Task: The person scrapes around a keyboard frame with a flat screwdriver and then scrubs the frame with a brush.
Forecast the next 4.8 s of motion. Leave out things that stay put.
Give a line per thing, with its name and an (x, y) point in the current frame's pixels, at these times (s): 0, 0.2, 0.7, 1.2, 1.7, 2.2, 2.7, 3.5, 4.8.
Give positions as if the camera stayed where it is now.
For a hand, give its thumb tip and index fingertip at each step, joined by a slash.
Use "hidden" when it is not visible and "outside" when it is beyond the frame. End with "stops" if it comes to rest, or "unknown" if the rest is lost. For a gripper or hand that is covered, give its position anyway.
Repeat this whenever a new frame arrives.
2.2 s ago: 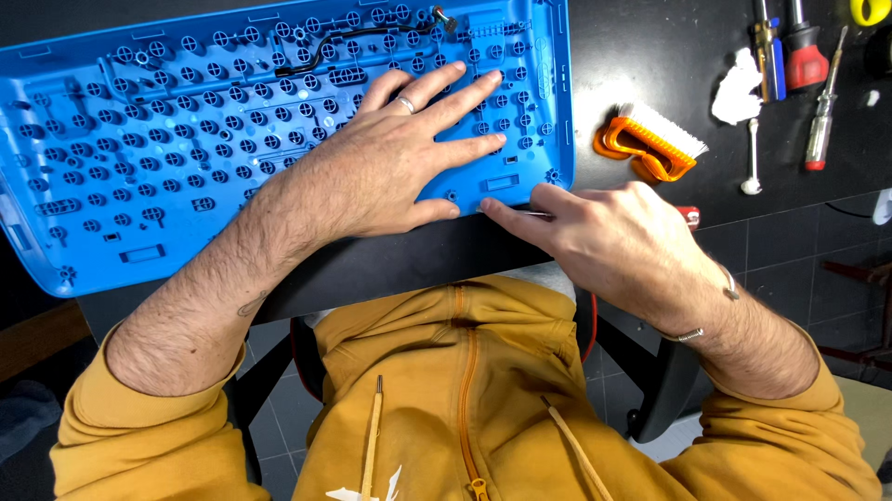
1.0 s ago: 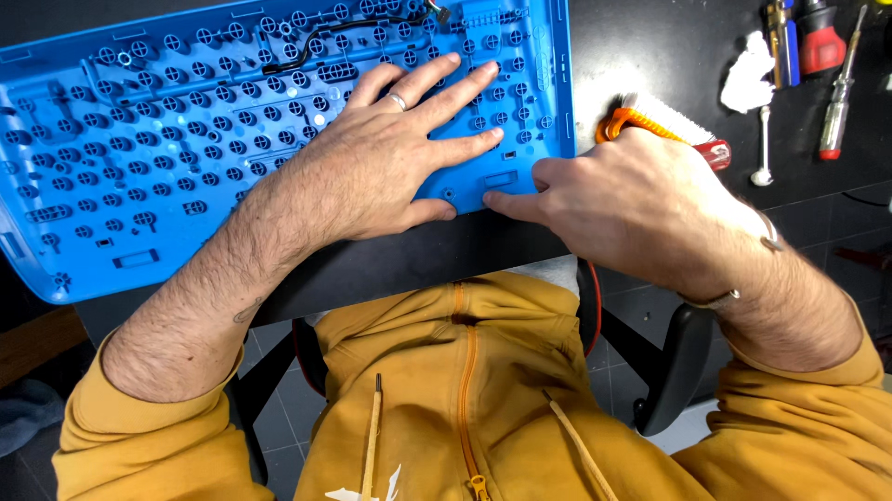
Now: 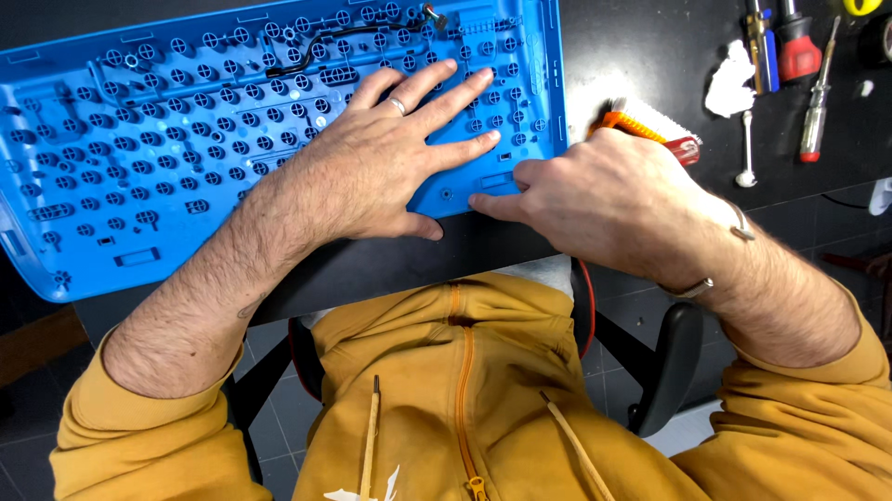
red-handled flat screwdriver: (679, 152) (660, 158) (669, 155) (642, 161) (644, 154) (636, 164) (629, 150) (583, 140) (569, 125)
left hand: (435, 240)/(493, 137) (434, 238)/(493, 137) (433, 238)/(493, 137) (435, 237)/(494, 136) (426, 249)/(495, 133) (338, 192)/(392, 82) (344, 199)/(388, 107) stops
right hand: (547, 200)/(483, 198) (524, 208)/(465, 201) (539, 208)/(472, 199) (517, 213)/(464, 206) (517, 214)/(448, 202) (526, 204)/(458, 205) (505, 206)/(439, 205) (459, 207)/(401, 214) (458, 197)/(400, 209)

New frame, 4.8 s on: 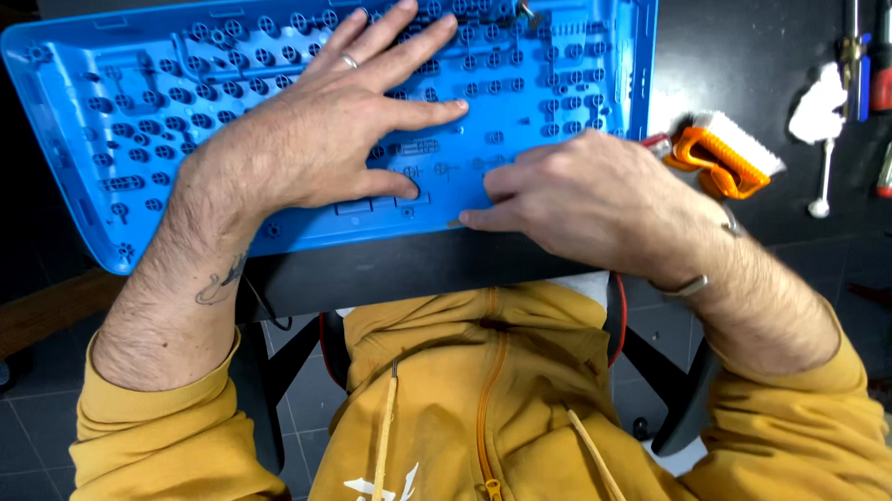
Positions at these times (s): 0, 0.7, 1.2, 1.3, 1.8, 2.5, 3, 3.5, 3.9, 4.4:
blue plastic keyboard frame: (339, 122) (359, 118) (356, 118) (357, 118) (358, 115) (355, 118) (356, 119) (360, 119) stops
red-handled flat screwdriver: (652, 146) (599, 155) (600, 162) (618, 156) (590, 161) (576, 163) (529, 177) (621, 161) (507, 290) (507, 258)
left hand: (407, 196)/(466, 107) (408, 189)/(467, 106) (413, 198)/(464, 111) (415, 197)/(466, 108) (418, 191)/(467, 110) (424, 190)/(467, 114) (430, 182)/(467, 115) (418, 200)/(466, 110) (439, 161)/(474, 91) (220, 184)/(240, 108)
right hand: (523, 208)/(462, 214) (469, 218)/(444, 216) (460, 236)/(428, 217) (488, 228)/(443, 222) (470, 229)/(416, 226) (452, 230)/(412, 233) (407, 235)/(362, 232) (500, 229)/(449, 226) (560, 295)/(518, 284) (558, 273)/(517, 256)

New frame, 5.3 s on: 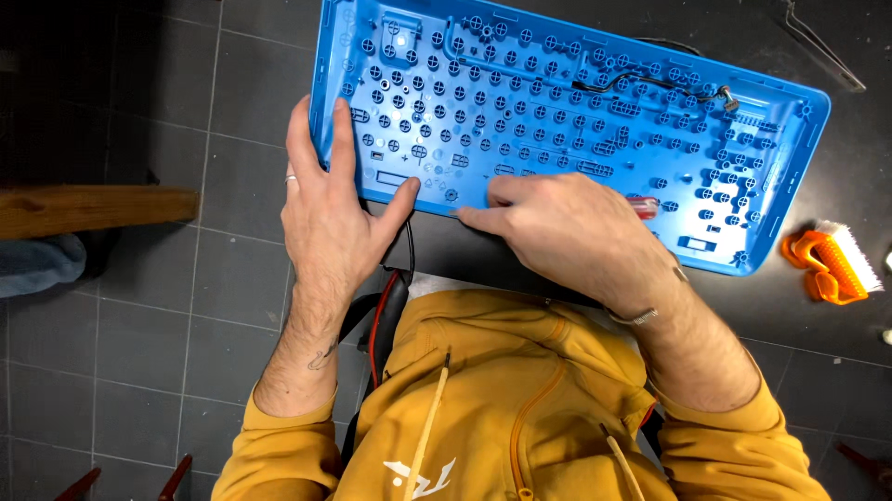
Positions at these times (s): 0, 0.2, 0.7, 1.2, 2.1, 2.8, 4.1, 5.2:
blue plastic keyboard frame: (557, 125) (559, 125) (559, 127) (556, 125) (557, 127) (551, 130) (515, 141) (518, 142)
red-handled flat screwdriver: (640, 207) (665, 202) (654, 197) (613, 187) (607, 182) (582, 185) outside (825, 143)
left hand: (418, 181)/(337, 102) (416, 179)/(341, 103) (416, 177)/(340, 100) (415, 177)/(339, 100) (413, 178)/(338, 103) (411, 180)/(337, 105) (400, 186)/(345, 112) (400, 187)/(343, 116)
right hand: (512, 226)/(462, 211) (533, 223)/(478, 211) (507, 232)/(480, 214) (433, 202)/(481, 225) (463, 220)/(466, 209) (458, 210)/(462, 214) outside (844, 152)/(837, 152)

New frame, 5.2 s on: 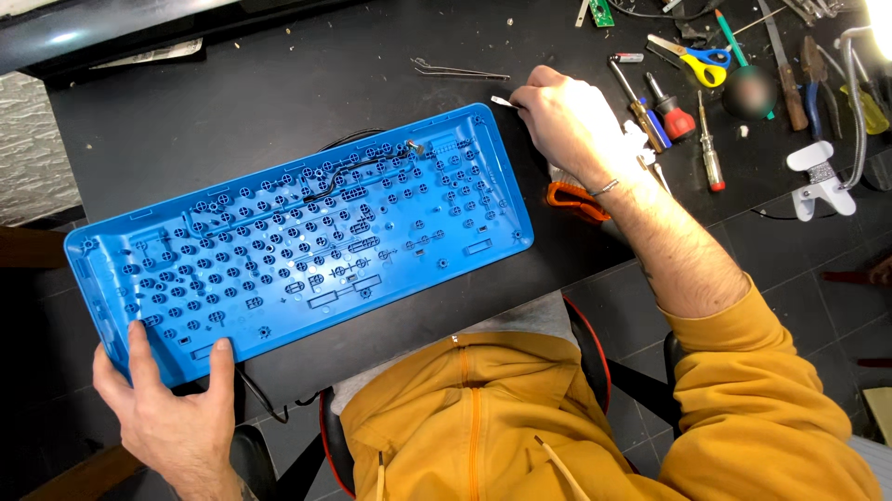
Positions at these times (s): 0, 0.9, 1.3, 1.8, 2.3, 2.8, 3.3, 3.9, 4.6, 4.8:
blue plastic keyboard frame: (307, 244) (310, 241) (314, 238) (316, 233) (316, 241) (324, 262) (354, 167) (688, 126) (773, 124) (808, 158)
red-handled flat screwdriver: (510, 104) (556, 129) stops
orange scrub brush with white bristles: (574, 198) (574, 198) (570, 195) (570, 201) (580, 216) (581, 222) (661, 258) outside (860, 240) outside
left hand: (223, 343)/(134, 327) (268, 249)/(213, 182) (317, 169)/(287, 161) (319, 174)/(306, 148) (312, 176)/(305, 154) (303, 190)/(292, 191) (158, 219)/(171, 150) (709, 298)/(610, 204) (749, 264)/(695, 194) (760, 270)/(728, 228)
right hand: (518, 105)/(519, 105) (578, 234)/(581, 216) (572, 230)/(582, 207) (568, 227)/(576, 206) (569, 226)/(594, 235) (572, 228)/(593, 225) (657, 272)/(653, 263) outside (862, 262)/(884, 267) outside

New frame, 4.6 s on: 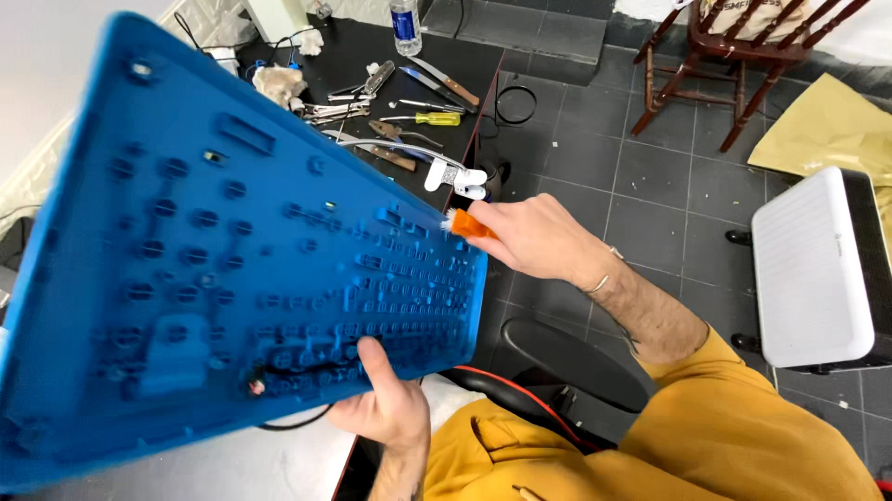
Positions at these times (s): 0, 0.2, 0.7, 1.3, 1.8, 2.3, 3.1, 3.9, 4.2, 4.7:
blue plastic keyboard frame: (300, 271) (370, 237) (314, 226) (312, 242) (292, 259) (310, 272) (313, 271) (303, 270) (299, 275) (331, 269)
orange scrub brush with white bristles: (467, 224) (448, 188) (485, 247) (475, 248) (486, 257) (448, 198) (448, 198) (480, 277) (445, 256) (472, 223)
left hand: (372, 343)/(309, 338) (408, 319)/(378, 309) (357, 306)/(325, 291) (362, 311)/(344, 316) (331, 331)/(312, 325) (328, 337)/(306, 321) (339, 329)/(306, 321) (339, 347)/(295, 332) (341, 348)/(292, 330) (380, 334)/(349, 330)
right hand: (471, 241)/(487, 228) (442, 211)/(468, 191) (493, 267)/(498, 251) (480, 266)/(474, 250) (499, 269)/(500, 252) (442, 239)/(449, 198) (457, 255)/(452, 196) (489, 295)/(511, 282) (453, 272)/(466, 261) (469, 238)/(475, 228)

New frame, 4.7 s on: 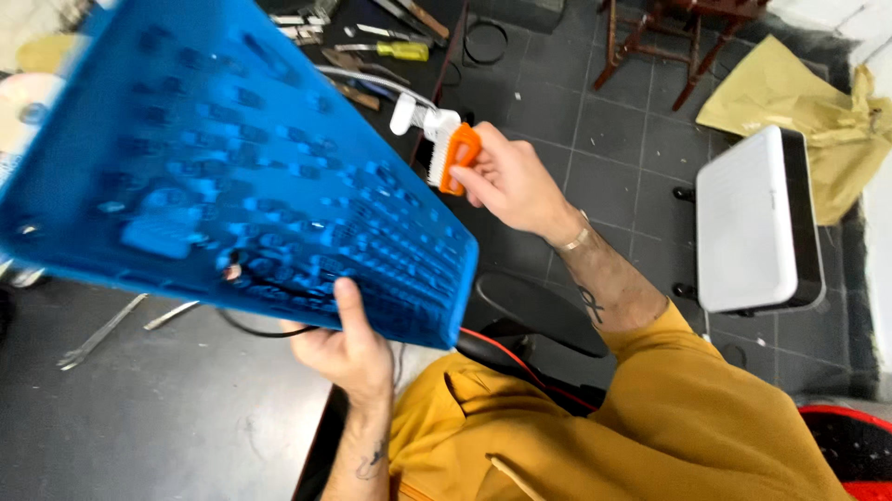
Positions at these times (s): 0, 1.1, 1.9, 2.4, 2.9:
blue plastic keyboard frame: (293, 209) (362, 200) (373, 202) (245, 221) outside
orange scrub brush with white bristles: (454, 157) outside outside (386, 137) (357, 309)
left hand: (353, 281)/(318, 277) (371, 273)/(356, 258) (384, 281)/(372, 275) (321, 337)/(303, 353) outside
right hand: (450, 175)/(457, 164) outside outside (377, 167)/(398, 143) (357, 324)/(347, 290)

